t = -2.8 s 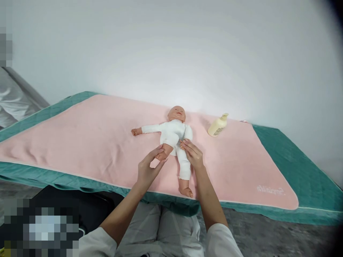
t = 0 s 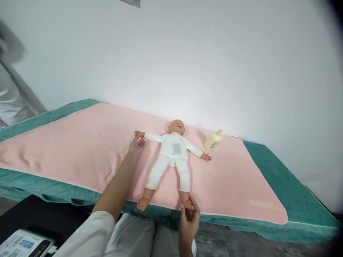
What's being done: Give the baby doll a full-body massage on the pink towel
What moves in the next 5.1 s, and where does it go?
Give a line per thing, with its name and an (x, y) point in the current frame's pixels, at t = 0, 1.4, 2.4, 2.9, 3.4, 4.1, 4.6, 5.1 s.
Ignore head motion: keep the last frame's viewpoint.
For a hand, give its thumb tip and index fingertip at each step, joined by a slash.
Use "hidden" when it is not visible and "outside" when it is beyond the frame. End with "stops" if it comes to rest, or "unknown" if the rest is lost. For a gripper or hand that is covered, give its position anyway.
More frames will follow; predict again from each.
left hand: (140, 135)/(139, 136) (171, 151)/(174, 149) (143, 132)/(142, 133) unknown
right hand: (184, 206)/(191, 200) (191, 155)/(198, 147) (197, 198)/(209, 188) (187, 203)/(193, 193) (191, 202)/(195, 194) (195, 174)/(201, 165) (190, 163)/(195, 154) (194, 169)/(200, 159)

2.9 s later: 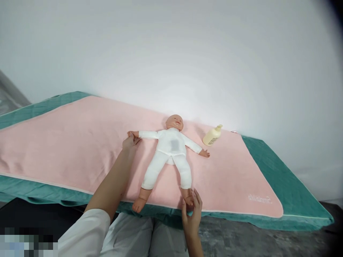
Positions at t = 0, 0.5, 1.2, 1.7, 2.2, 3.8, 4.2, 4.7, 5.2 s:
right hand: (185, 201)/(192, 191) (189, 200)/(193, 193) (194, 173)/(201, 163) (189, 161)/(195, 152) (193, 168)/(200, 157) (184, 200)/(192, 190) (195, 198)/(208, 188) (194, 178)/(201, 169) (190, 167)/(196, 160)

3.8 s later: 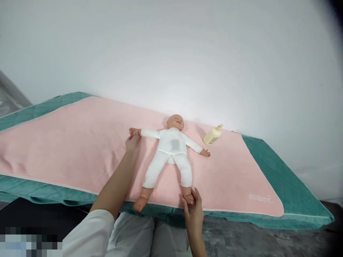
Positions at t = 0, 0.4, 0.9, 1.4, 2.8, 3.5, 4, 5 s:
left hand: (137, 131)/(137, 132) (151, 133)/(147, 129) (168, 149)/(168, 141) (169, 152)/(171, 146) (133, 131)/(137, 130) (144, 129)/(145, 127) (165, 149)/(165, 139) (157, 138)/(155, 132)
right hand: (186, 199)/(193, 190) (196, 197)/(209, 188) (195, 178)/(202, 168) (191, 167)/(197, 160) (184, 201)/(188, 192) (194, 197)/(203, 188) (195, 178)/(201, 168) (194, 177)/(201, 168)

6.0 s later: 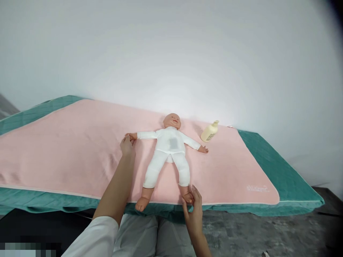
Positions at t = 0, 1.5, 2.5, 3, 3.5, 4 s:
right hand: (186, 199)/(193, 187) (187, 174)/(197, 164) (191, 194)/(198, 183) (187, 201)/(191, 192) (186, 201)/(191, 190) (194, 195)/(201, 186)

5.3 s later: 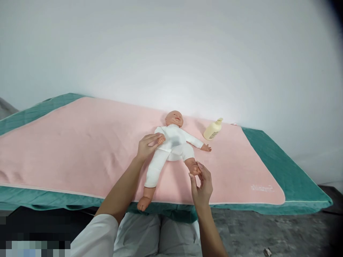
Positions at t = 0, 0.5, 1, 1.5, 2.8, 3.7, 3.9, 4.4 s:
left hand: (161, 142)/(161, 137) (136, 129)/(136, 127) (131, 130)/(134, 131) (130, 130)/(134, 132) (162, 146)/(162, 137) (161, 145)/(162, 137) (159, 142)/(158, 134) (139, 129)/(140, 125)
right hand: (192, 176)/(199, 166) (198, 186)/(206, 175) (193, 197)/(200, 185) (189, 199)/(192, 186) (193, 174)/(200, 164) (191, 174)/(197, 164) (194, 184)/(200, 174) (190, 201)/(193, 192)

